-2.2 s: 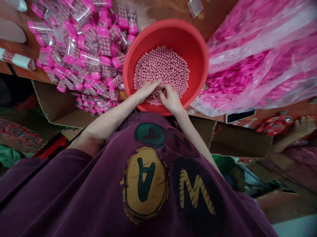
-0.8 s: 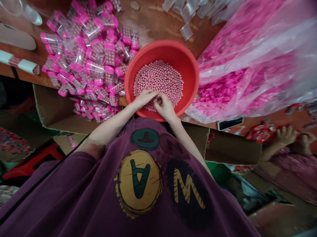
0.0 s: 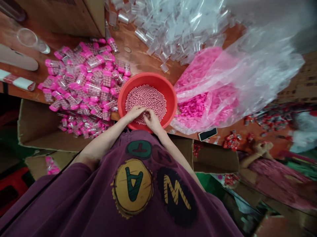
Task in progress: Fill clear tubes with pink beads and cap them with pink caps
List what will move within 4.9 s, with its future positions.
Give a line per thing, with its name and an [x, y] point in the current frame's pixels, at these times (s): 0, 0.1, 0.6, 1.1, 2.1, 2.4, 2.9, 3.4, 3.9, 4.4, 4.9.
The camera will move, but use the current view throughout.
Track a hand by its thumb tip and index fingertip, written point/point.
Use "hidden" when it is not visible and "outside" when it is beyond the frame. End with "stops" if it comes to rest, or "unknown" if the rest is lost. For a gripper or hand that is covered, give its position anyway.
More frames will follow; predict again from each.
right hand: [142, 115]/[144, 113] [142, 115]/[143, 115] [142, 117]/[145, 117] [141, 116]/[144, 115] [142, 113]/[144, 111] [146, 110]/[143, 109] [145, 110]/[146, 110] stops

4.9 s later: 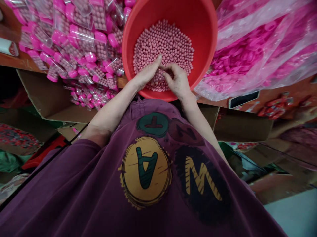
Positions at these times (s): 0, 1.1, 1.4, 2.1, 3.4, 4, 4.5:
clear tube with pink beads: [158, 74] [159, 76] [159, 75] [160, 71] [162, 66] [165, 68] [163, 72]
left hand: [159, 49]/[165, 68] [161, 67]/[161, 72] [163, 64]/[162, 69] [164, 56]/[162, 66] [160, 62]/[167, 59] [166, 66]/[168, 65] [166, 65]/[166, 67]
right hand: [161, 71]/[160, 72] [160, 77]/[160, 73] [158, 77]/[161, 74] [174, 73]/[173, 69] unknown

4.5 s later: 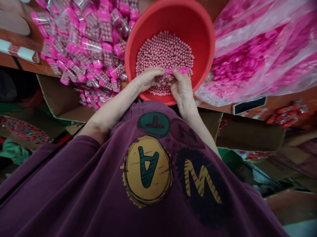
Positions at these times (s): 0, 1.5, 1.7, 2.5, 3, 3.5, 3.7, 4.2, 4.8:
clear tube with pink beads: [163, 78] [160, 69] [164, 70] [164, 68] [165, 65] [165, 70] [168, 71] [164, 75] [163, 81]
pink flip cap: [173, 71] [179, 66] [177, 61] [168, 64] [171, 62] [170, 66] [173, 67] [171, 70] [166, 74]
left hand: [166, 71]/[166, 72] [161, 68]/[165, 64] [164, 69]/[165, 63] [170, 67]/[169, 62] [167, 68]/[169, 62] [172, 64]/[171, 66] [175, 64]/[175, 66] [170, 72]/[170, 73] [167, 75]/[167, 78]
right hand: [174, 65]/[172, 68] [187, 60]/[179, 65] [185, 53]/[178, 61] [169, 66]/[169, 64] [174, 60]/[170, 59] [172, 64]/[166, 68] [177, 67]/[169, 67] [168, 73]/[171, 64] [159, 86]/[163, 71]

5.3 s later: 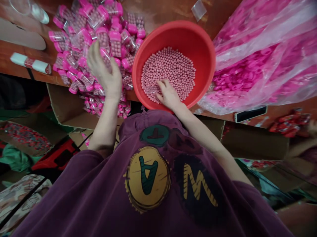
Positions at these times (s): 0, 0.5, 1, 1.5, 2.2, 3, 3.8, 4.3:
clear tube with pink beads: [139, 69] [104, 42] stops
pink flip cap: [140, 62] [103, 32] stops
clear tube with pink beads: [153, 89] [182, 71] [153, 81] [161, 75] [158, 84] [164, 87] [170, 84] [181, 83]
pink flip cap: hidden hidden hidden hidden hidden hidden [219, 80] [194, 82]
left hand: [116, 55]/[103, 42] [148, 75]/[150, 74] [149, 73]/[148, 68] [162, 79]/[165, 74] [158, 62]/[164, 81] [165, 80]/[168, 83] [173, 72]/[173, 79] [182, 82]/[183, 79]
right hand: [158, 93]/[157, 82] [181, 72]/[177, 72] [152, 87]/[150, 77] [162, 83]/[165, 65] [164, 81]/[161, 81] [223, 86]/[218, 84] [215, 78]/[214, 79] [190, 92]/[193, 85]

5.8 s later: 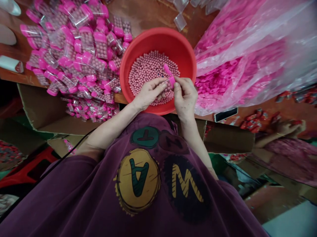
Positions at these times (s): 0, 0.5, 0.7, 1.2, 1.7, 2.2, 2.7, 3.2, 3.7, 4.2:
clear tube with pink beads: [166, 86] [162, 90] [164, 95] [162, 92] [163, 92] [159, 102] [132, 64] hidden hidden hidden
pink flip cap: [171, 79] [167, 84] [170, 92] [168, 83] [165, 85] [161, 95] [135, 56] hidden hidden hidden
left hand: [168, 81]/[170, 80] [171, 82]/[169, 86] [174, 91]/[170, 96] [167, 80]/[166, 90] [164, 87]/[166, 90] [160, 96]/[160, 101] [133, 60]/[135, 54] [134, 36]/[137, 29] [162, 33]/[155, 39] outside
right hand: [175, 84]/[170, 78] [171, 91]/[165, 83] [179, 75]/[165, 81] [149, 101]/[162, 76] [155, 97]/[167, 76] [154, 102]/[160, 96] [155, 97]/[158, 88] [157, 98]/[155, 96] [159, 98]/[157, 98] [159, 98]/[157, 99]

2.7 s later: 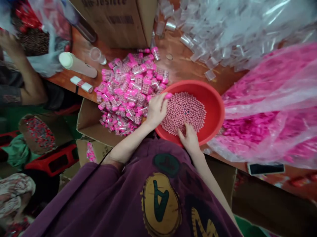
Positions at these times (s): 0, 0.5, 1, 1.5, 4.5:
clear tube with pink beads: [164, 101] hidden hidden hidden [164, 59]
pink flip cap: [168, 96] hidden hidden hidden [166, 52]
left hand: [167, 99]/[169, 95] [171, 84]/[174, 80] [193, 84]/[186, 86] [175, 46]/[172, 46] [189, 62]/[185, 55]
right hand: [178, 129]/[182, 122] [179, 130]/[177, 128] [182, 131]/[179, 130] [182, 131]/[179, 131] [159, 37]/[158, 39]

